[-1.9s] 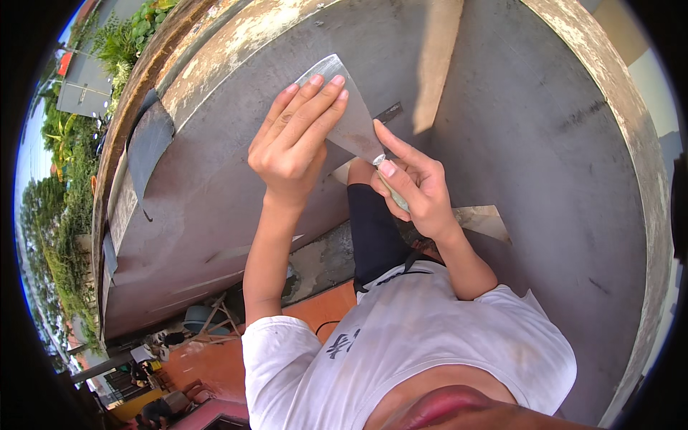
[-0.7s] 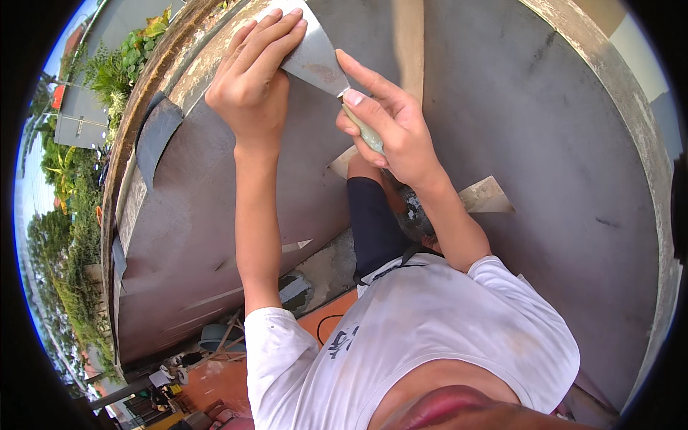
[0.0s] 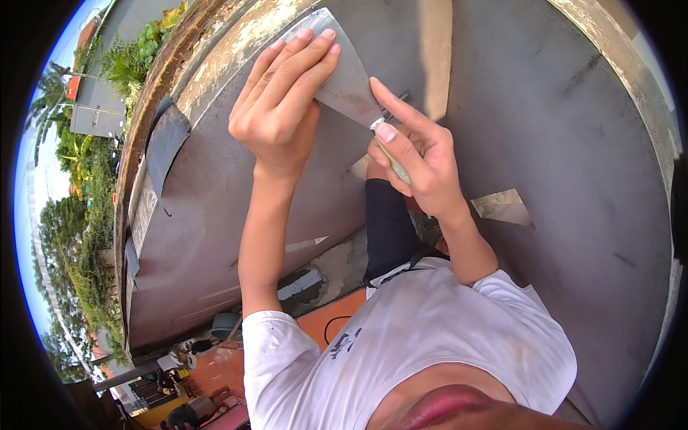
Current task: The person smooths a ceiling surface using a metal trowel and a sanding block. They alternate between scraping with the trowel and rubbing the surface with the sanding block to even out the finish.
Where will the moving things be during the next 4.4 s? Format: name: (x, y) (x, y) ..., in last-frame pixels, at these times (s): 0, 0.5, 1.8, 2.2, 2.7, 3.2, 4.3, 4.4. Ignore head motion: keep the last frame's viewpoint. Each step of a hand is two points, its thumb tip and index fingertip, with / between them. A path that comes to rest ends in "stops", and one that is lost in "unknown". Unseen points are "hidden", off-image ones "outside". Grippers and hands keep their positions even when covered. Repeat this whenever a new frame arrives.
metal scraper with pale handle: (347, 86) (345, 87) (356, 119) (352, 144) (352, 147) (354, 145) (359, 143) (351, 132)
left hand: (308, 69)/(332, 56) (295, 69)/(327, 46) (322, 95)/(339, 86) (323, 121)/(340, 114) (329, 127)/(339, 125) (333, 129)/(340, 129) (334, 126)/(348, 119) (320, 116)/(338, 108)
right hand: (380, 134)/(368, 92) (381, 131)/(365, 89) (383, 159)/(367, 119) (381, 180)/(366, 144) (376, 185)/(366, 152) (380, 181)/(366, 149) (389, 184)/(373, 148) (375, 172)/(362, 136)

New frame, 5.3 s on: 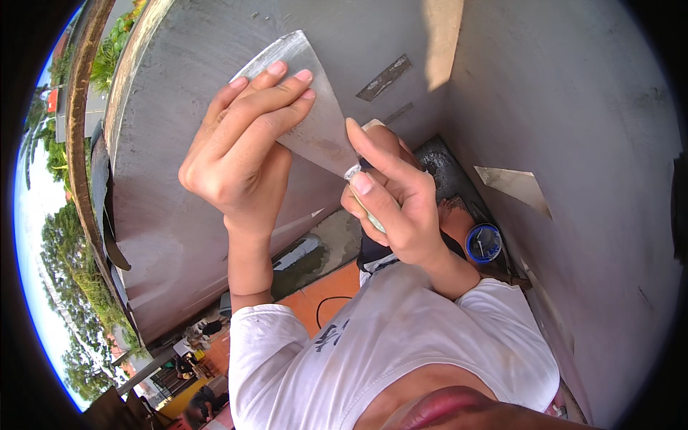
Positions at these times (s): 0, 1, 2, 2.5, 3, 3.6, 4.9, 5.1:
metal scraper with pale handle: (320, 129) (324, 136) (339, 147) (419, 168) (317, 132) (290, 130) (297, 128) (271, 107)
left hand: (272, 109)/(299, 90) (268, 113)/(300, 98) (288, 148)/(306, 143) (378, 204)/(376, 179) (298, 115)/(369, 98) (264, 117)/(328, 131) (280, 108)/(347, 129) (256, 97)/(332, 114)
right hand: (356, 183)/(341, 128) (359, 181)/(343, 126) (373, 205)/(360, 142) (440, 192)/(418, 195) (366, 165)/(352, 184) (351, 185)/(343, 186) (355, 178)/(340, 171) (355, 178)/(335, 172)

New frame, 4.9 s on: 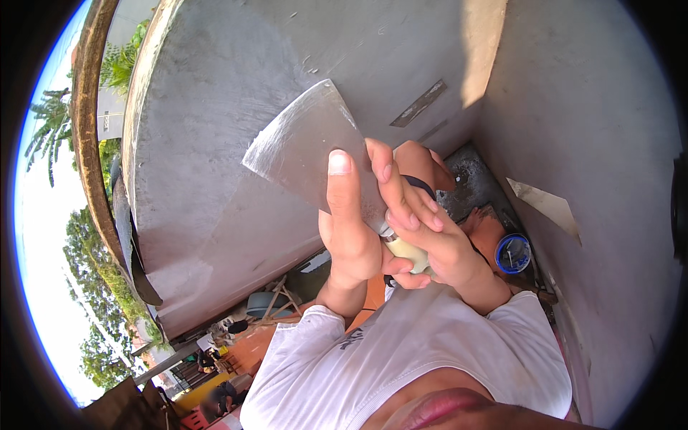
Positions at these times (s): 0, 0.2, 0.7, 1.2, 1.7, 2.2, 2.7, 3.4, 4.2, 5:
metal scraper with pale handle: (331, 168) (302, 148) (326, 170) (300, 128) (327, 138) (301, 109) (339, 137) (305, 94) (351, 163) (347, 162)
left hand: (312, 153)/(385, 172) (284, 142)/(369, 158) (306, 149)/(381, 162) (274, 108)/(382, 119) (299, 116)/(394, 139) (266, 92)/(377, 115) (305, 105)/(393, 135) (248, 63)/(372, 92) (334, 146)/(393, 168) (330, 141)/(402, 170)
right hand: (391, 219)/(376, 210) (392, 222)/(372, 213) (399, 208)/(372, 201) (407, 198)/(373, 192) (405, 190)/(392, 182) (400, 180)/(390, 187) (409, 189)/(401, 196) (409, 167)/(398, 187) (408, 204)/(389, 185) (415, 213)/(394, 200)

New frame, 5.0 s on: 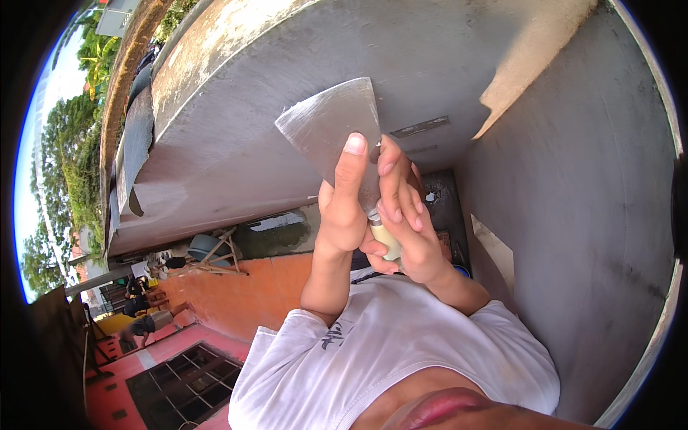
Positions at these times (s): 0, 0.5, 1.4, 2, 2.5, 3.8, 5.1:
metal scraper with pale handle: (348, 150) (345, 155) (336, 121) (330, 82) (350, 203) (382, 141) (375, 142)
left hand: (347, 133)/(389, 174) (342, 134)/(381, 174) (334, 96)/(385, 142) (317, 59)/(383, 118) (351, 207)/(379, 198) (364, 231)/(377, 228) (387, 223)/(398, 223)
right hand: (384, 211)/(371, 194) (377, 208)/(372, 192) (376, 186)/(371, 180) (379, 180)/(370, 173) (376, 220)/(368, 230) (405, 162)/(384, 188) (398, 165)/(385, 194)

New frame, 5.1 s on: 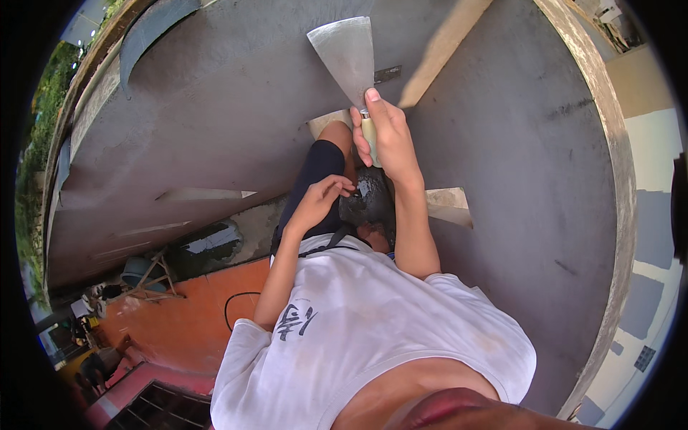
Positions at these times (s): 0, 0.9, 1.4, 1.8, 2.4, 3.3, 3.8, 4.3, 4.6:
metal scraper with pale handle: (354, 75) (364, 69) (357, 81) (362, 77) (364, 76) (331, 155) (326, 224) (276, 215) (253, 254)
left hand: (341, 183)/(350, 185) (335, 184)/(345, 183) (332, 183)/(341, 181) (328, 182)/(339, 180) (333, 184)/(342, 183) (307, 162)/(343, 159) (295, 199)/(311, 181) (275, 212)/(294, 209) (267, 256)/(269, 254)
right hand: (374, 90)/(357, 124) (383, 85)/(360, 120) (378, 94)/(360, 132) (383, 91)/(364, 129) (384, 89)/(365, 128) (346, 159)/(339, 188) (341, 218)/(346, 240) (324, 215)/(321, 218) (279, 178)/(277, 180)

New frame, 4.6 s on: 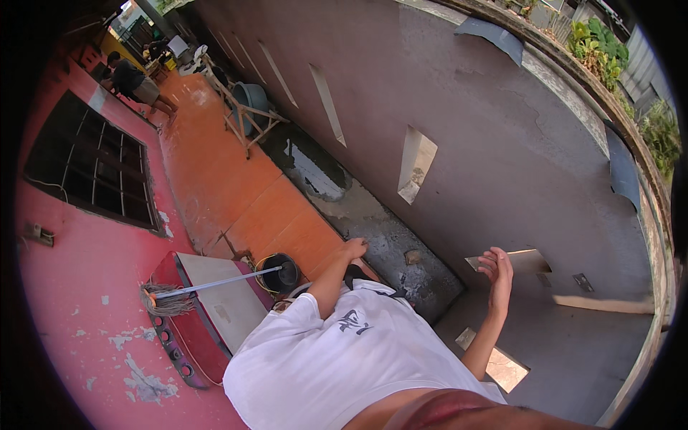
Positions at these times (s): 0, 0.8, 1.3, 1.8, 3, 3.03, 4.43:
metal scraper with pale handle: (393, 243) (295, 215) (308, 239) (310, 234) (332, 147) (326, 123) (354, 3)
dark gray sandpaper sheet: (622, 169) (634, 196) (613, 365) (621, 238) (632, 283) (634, 283) (592, 225)
left hand: (375, 246)/(373, 246) (301, 212)/(304, 214) (312, 241)/(314, 244) (314, 235)/(316, 238) (326, 145)/(330, 143) (325, 120)/(329, 118) outside
right hand: (507, 258)/(495, 252) (647, 208)/(635, 221) (618, 367)/(619, 365) (621, 232)/(638, 255) (629, 263)/(647, 271) (630, 267)/(649, 277) (590, 214)/(610, 226)

